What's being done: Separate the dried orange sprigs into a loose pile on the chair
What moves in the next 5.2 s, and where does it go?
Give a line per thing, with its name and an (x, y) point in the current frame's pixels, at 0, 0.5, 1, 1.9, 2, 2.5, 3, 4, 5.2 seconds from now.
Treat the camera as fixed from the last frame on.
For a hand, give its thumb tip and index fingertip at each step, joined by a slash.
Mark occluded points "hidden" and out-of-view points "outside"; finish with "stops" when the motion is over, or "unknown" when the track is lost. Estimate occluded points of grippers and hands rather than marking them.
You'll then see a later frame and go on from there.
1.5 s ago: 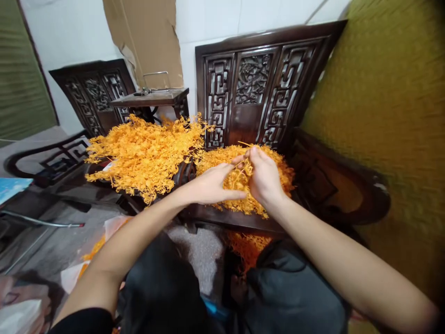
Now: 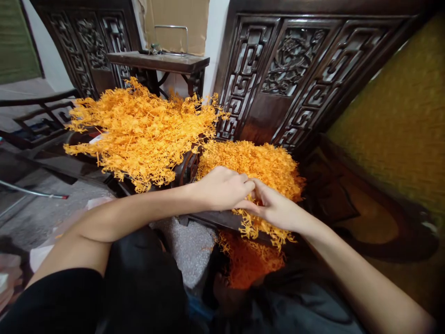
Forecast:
dried orange sprig: (260, 221) (280, 216) (284, 188) (259, 228) (258, 228) (245, 189) (260, 203) (238, 215) (222, 190)
left hand: (259, 212)/(243, 190) (272, 212)/(251, 218) (240, 173)/(246, 161) (238, 204)/(234, 207) (236, 204)/(232, 207) (237, 184)/(231, 195) (243, 181)/(272, 151) (232, 212)/(225, 220) (221, 182)/(217, 193)
right hand: (239, 206)/(240, 193) (269, 188)/(272, 174) (273, 177)/(277, 167) (239, 224)/(236, 217) (238, 223)/(233, 214) (249, 192)/(251, 188) (249, 187)/(251, 198) (234, 214)/(237, 213) (342, 146)/(312, 147)

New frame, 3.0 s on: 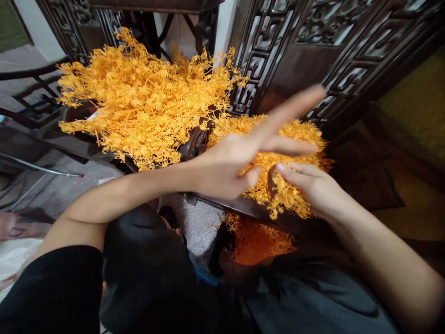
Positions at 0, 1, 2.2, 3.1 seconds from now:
dried orange sprig: (282, 190) (250, 200) (233, 172) (235, 168)
left hand: (268, 164)/(322, 119) (244, 197)/(235, 204) (233, 163)/(228, 176) (232, 175)/(225, 185)
right hand: (270, 170)/(269, 183) (246, 199)/(249, 197) (441, 109)/(376, 114) (237, 148)/(243, 157)

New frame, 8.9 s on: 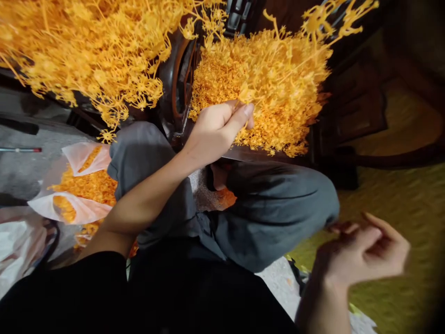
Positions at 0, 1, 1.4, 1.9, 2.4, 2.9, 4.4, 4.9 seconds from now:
branching dried orange sprig: (292, 70) (315, 86) (289, 84) (283, 99) (274, 83) (262, 85) (249, 74) (246, 83)
left hand: (258, 103)/(246, 130) (279, 111)/(260, 139) (264, 102)/(251, 133) (258, 116)/(250, 139) (249, 106)/(249, 116) (242, 98)/(233, 115) (243, 80)/(234, 103) (255, 87)/(244, 111)
right hand: (340, 216)/(352, 204) (300, 176)/(302, 171) (429, 132)/(432, 119) unknown

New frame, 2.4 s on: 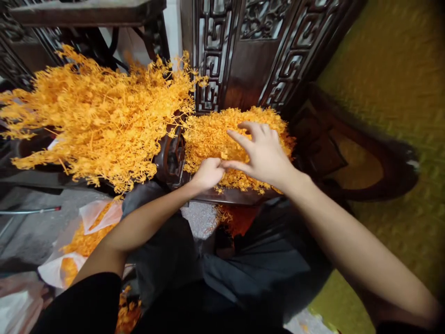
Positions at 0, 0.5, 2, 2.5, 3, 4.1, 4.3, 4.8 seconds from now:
branching dried orange sprig: (238, 153) (231, 153) (221, 146) (220, 152) (217, 152) (224, 159) (224, 150) (215, 147)
left hand: (225, 167)/(226, 175) (219, 162)/(215, 174) (216, 153)/(214, 165) (225, 157)/(223, 170) (218, 156)/(217, 168) (220, 160)/(211, 174) (218, 158)/(213, 170) (212, 155)/(209, 164)
right hand: (225, 165)/(228, 133) (248, 132)/(243, 133) (235, 130)/(236, 128) (225, 131)/(224, 141) (240, 120)/(238, 127) (278, 101)/(272, 113) (247, 122)/(245, 124) (220, 154)/(216, 143)

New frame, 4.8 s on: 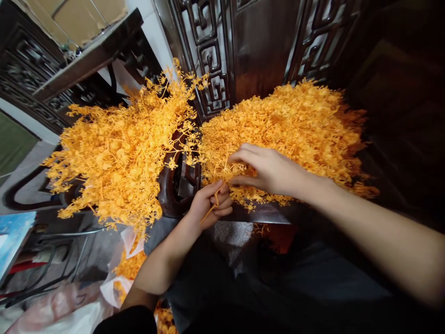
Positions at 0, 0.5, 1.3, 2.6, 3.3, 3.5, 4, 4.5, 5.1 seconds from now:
branching dried orange sprig: (226, 170) (218, 173) (227, 172) (227, 180) (220, 176) (223, 179) (224, 178) (224, 183) (225, 169)
left hand: (223, 181)/(221, 194) (216, 180)/(214, 194) (224, 174)/(223, 189) (228, 183)/(230, 193) (214, 172)/(217, 180) (221, 175)/(228, 185) (230, 183)/(225, 191) (231, 179)/(225, 189) (225, 183)/(226, 188)
right hand: (233, 180)/(227, 163) (317, 87)/(303, 100) (227, 158)/(239, 167) (229, 175)/(224, 175) (231, 180)/(249, 170) (228, 178)/(241, 176) (233, 181)/(236, 184) (226, 186)/(249, 192) (259, 116)/(252, 123)

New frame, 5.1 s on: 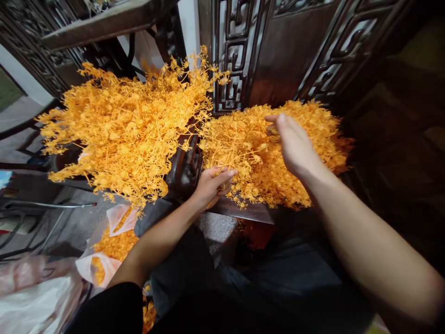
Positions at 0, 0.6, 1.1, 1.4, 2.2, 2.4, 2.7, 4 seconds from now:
branching dried orange sprig: (238, 160) (243, 163) (248, 167) (249, 164) (229, 155) (232, 158) (221, 165) (246, 177)
left hand: (237, 172)/(234, 178) (235, 179)/(234, 185) (239, 181)/(226, 190) (246, 181)/(229, 190) (234, 171)/(232, 176) (240, 173)/(239, 179) (228, 172)/(225, 182) (240, 194)/(235, 203)
right hand: (278, 117)/(268, 123) (279, 123)/(279, 132) (292, 111)/(289, 132) (257, 135)/(267, 147) (244, 144)/(235, 153) (245, 136)/(245, 153) unknown

